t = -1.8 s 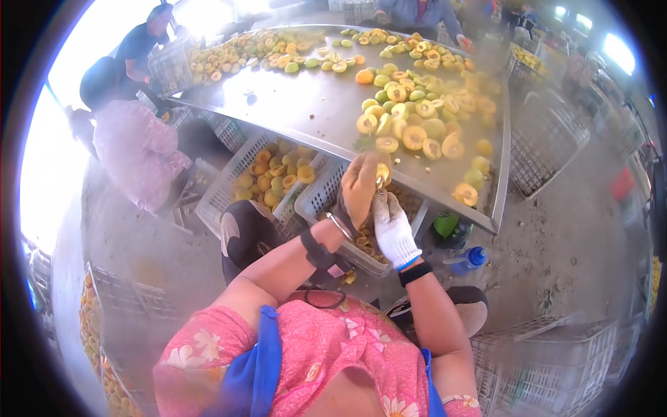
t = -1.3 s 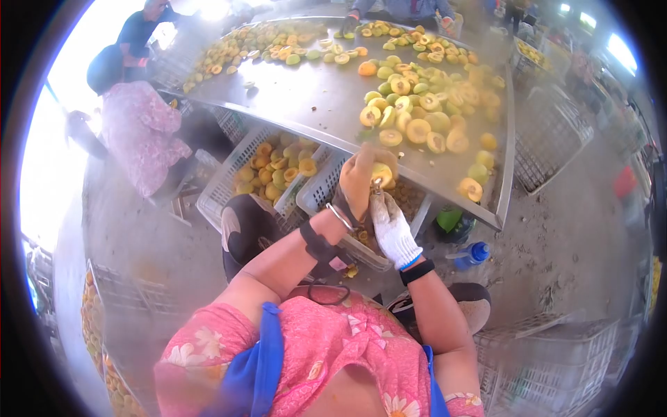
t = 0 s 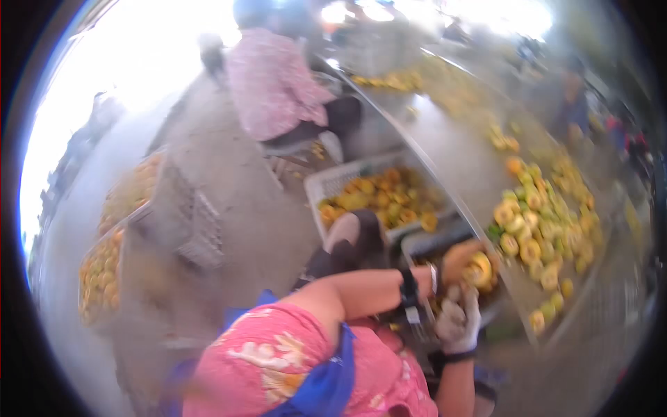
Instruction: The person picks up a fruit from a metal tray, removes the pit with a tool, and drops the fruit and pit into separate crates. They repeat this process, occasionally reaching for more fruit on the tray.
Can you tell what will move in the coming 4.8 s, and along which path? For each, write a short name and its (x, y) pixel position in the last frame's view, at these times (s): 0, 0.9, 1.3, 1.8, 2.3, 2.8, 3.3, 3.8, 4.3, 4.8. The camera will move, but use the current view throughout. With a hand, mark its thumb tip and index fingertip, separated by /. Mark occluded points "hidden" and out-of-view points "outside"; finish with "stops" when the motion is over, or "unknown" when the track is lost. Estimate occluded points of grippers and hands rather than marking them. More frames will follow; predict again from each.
metal loop pitting tool: (466, 284) (499, 289) (505, 302) (506, 296) (505, 277) (490, 276) (488, 281) (484, 278) (481, 277) (478, 285)
green leaf: (493, 234) (485, 273) (478, 297) hidden hidden hidden hidden hidden hidden hidden
yellow peach half: (503, 214) (503, 214) (503, 214) (505, 216) (506, 219) (489, 256) (493, 269) (489, 269) (489, 271) (494, 278)
left hand: (483, 239)/(491, 259) (500, 238)/(500, 228) (488, 282)/(495, 272) (507, 229)/(512, 214) (511, 228)/(513, 215) (489, 248)/(502, 244) (499, 266)/(509, 255) (498, 253)/(505, 262) (498, 240)/(500, 264) (505, 255)/(501, 275)
right hand: (474, 288)/(458, 291) (502, 293)/(488, 292) (515, 300)/(501, 297) (517, 294)/(501, 293) (502, 283)/(490, 284) (482, 284)/(480, 278) (486, 284)/(475, 284) (477, 286)/(479, 280) (475, 287)/(467, 284) (475, 290)/(463, 288)

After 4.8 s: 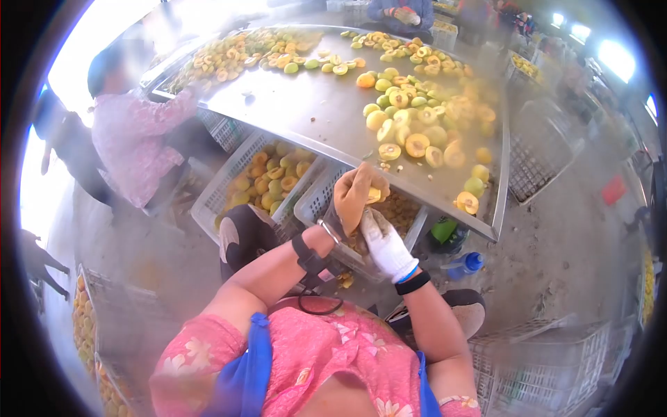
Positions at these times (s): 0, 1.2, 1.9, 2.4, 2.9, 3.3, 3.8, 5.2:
metal loop pitting tool: (366, 210) (388, 191) (386, 193) (381, 194) (372, 201) (368, 210) (366, 207) (388, 188)
yellow peach half: (389, 152) (392, 151) (373, 171) (377, 187) (372, 191) (375, 199) (341, 177) hidden
yellow-green peach half: (386, 131) (386, 131) (386, 131) (386, 131) (386, 131) (386, 131) (386, 131) (377, 166)
left hand: (367, 167)/(380, 187) (388, 150)/(378, 146) (368, 158)/(382, 155) (370, 169)/(386, 170) (362, 159)/(380, 182) (379, 167)/(384, 199) (329, 146)/(345, 163) (377, 159)/(380, 151)
right hand: (363, 215)/(355, 220) (393, 193)/(376, 202) (385, 203)/(381, 199) (380, 204)/(378, 204) (370, 211)/(365, 211) (369, 217)/(360, 222) (381, 208)/(365, 222) (386, 201)/(381, 194)

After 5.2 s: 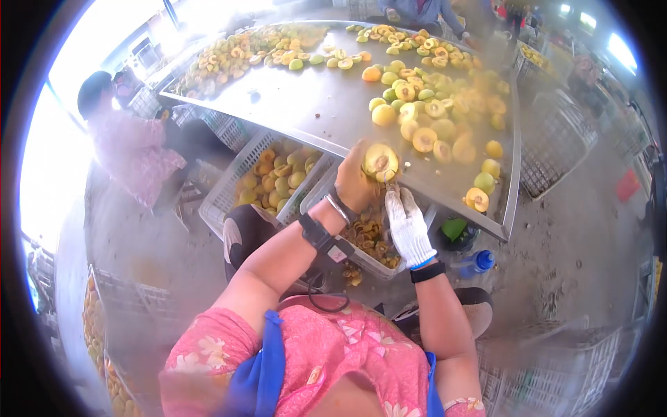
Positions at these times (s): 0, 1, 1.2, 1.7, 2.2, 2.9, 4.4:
metal loop pitting tool: (392, 186) (375, 190) (374, 194) (370, 204) (358, 211) (410, 182) (456, 184)
yellow-green peach half: (380, 163) (376, 180) (379, 183) (378, 195) (333, 174) hidden hidden
golden peach half: (475, 199) (475, 199) (475, 199) (475, 199) (475, 199) (475, 199) (462, 189)
left hand: (380, 155)/(384, 146) (363, 154)/(383, 162) (371, 151)/(390, 170) (380, 159)/(392, 189) (317, 148)/(339, 156) (419, 173)/(417, 169) (464, 193)/(463, 185)
right hand: (389, 199)/(385, 192) (374, 204)/(374, 200) (375, 205)/(368, 207) (372, 207)/(364, 222) (371, 209)/(355, 224) (419, 186)/(397, 193) (467, 186)/(441, 190)

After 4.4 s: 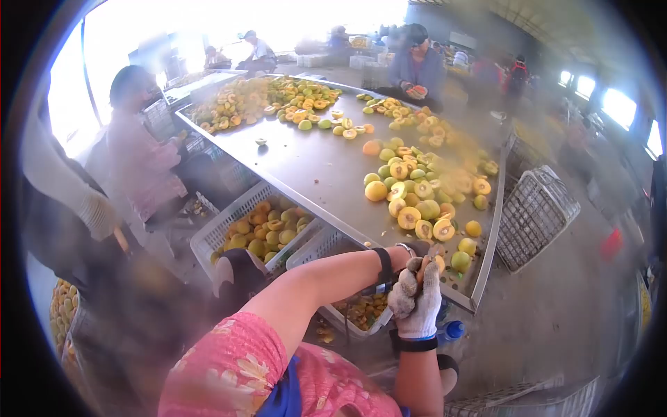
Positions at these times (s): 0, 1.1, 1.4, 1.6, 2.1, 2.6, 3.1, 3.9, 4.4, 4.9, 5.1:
metal loop pitting tool: (427, 262) (384, 261) (359, 259) (356, 258) (354, 261) (352, 261) (351, 263) (350, 262) (345, 266) (340, 270) (338, 272)
golden peach half: (437, 265) (355, 254) (346, 248) (349, 252) (349, 253) (350, 253) (351, 250) (352, 252) (344, 256) (337, 259) (338, 263)
left hand: (438, 268)/(438, 261) (346, 243)/(357, 239) (350, 247)/(355, 233) (355, 254)/(359, 240) (343, 235)/(357, 237) (344, 234)/(354, 239) (344, 237)/(355, 242) (340, 230)/(357, 241) (349, 227)/(355, 258) (339, 228)/(349, 258) (345, 230)/(353, 260)
right hand: (437, 264)/(414, 266) (372, 260)/(377, 257) (356, 270)/(358, 264) (354, 268)/(357, 268) (351, 270)/(349, 267) (349, 269)/(346, 268) (349, 268)/(341, 272) (346, 270)/(343, 267) (353, 273)/(339, 279) (335, 277)/(329, 278) (336, 277)/(328, 283)

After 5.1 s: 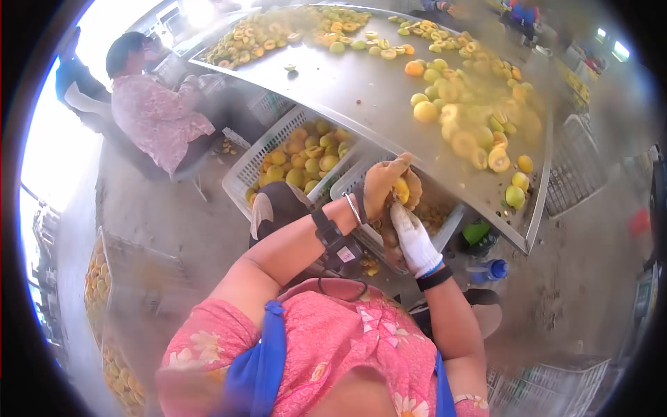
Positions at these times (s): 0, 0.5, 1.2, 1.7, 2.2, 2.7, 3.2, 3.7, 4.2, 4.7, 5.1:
metal loop pitting tool: (395, 200) (396, 205) (409, 198) (435, 183) (423, 182) (394, 178) (392, 192) (410, 189) (402, 187) (392, 189) (380, 193)
large orange peach half: (425, 112) (425, 112) (425, 112) (427, 113) (407, 137) (389, 168) (387, 183) (380, 171) (384, 191) (374, 179) (374, 182)
left hand: (405, 152)/(414, 187) (410, 162)/(412, 195) (370, 109)/(368, 100) (432, 133)/(428, 115) (390, 117)/(410, 125) (373, 143)/(398, 154) (389, 154)/(401, 173) (373, 165)/(388, 156) (394, 207)/(392, 172) (385, 185)/(379, 163) (362, 164)/(380, 162)
right hand: (394, 206)/(383, 213) (402, 208)/(390, 225) (414, 198)/(400, 209) (439, 186)/(422, 194) (420, 190)/(417, 195) (392, 193)/(401, 191) (389, 207)/(398, 203) (402, 198)/(400, 199) (394, 192)/(404, 185) (386, 201)/(391, 201) (376, 200)/(387, 198)

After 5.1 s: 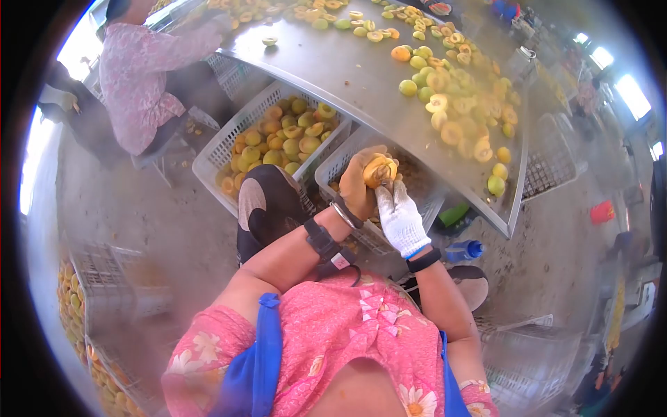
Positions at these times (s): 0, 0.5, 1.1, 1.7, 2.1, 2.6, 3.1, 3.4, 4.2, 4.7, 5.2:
metal loop pitting tool: (384, 181) (375, 186) (377, 199) (384, 200) (422, 190) (456, 170) (464, 168) (457, 162) (424, 169) (417, 172) (409, 179)
large orange peach half: (380, 171) (376, 174) (385, 186) (389, 187) (365, 165) (311, 149) (263, 138) stops
yellow peach half: hidden hidden hidden hidden hidden (456, 122) (450, 126) (447, 128) (442, 168) (448, 172) (460, 176)
left hand: (367, 152)/(382, 149) (369, 148)/(388, 155) (394, 159)/(405, 182) (395, 154)/(411, 178) (357, 141)/(379, 148) (320, 88)/(319, 75) (446, 125)/(439, 112) (445, 136)/(440, 120) (422, 160)/(420, 143) (415, 150)/(422, 150) (418, 131)/(430, 156)
right hand: (381, 190)/(389, 187) (372, 200)/(375, 196) (381, 206)/(373, 217) (390, 203)/(376, 220) (432, 191)/(416, 196) (466, 166)/(450, 169) (475, 166)/(456, 168) (461, 162)/(446, 167) (422, 181)/(420, 180) (416, 185)/(410, 181) (414, 190)/(401, 187)

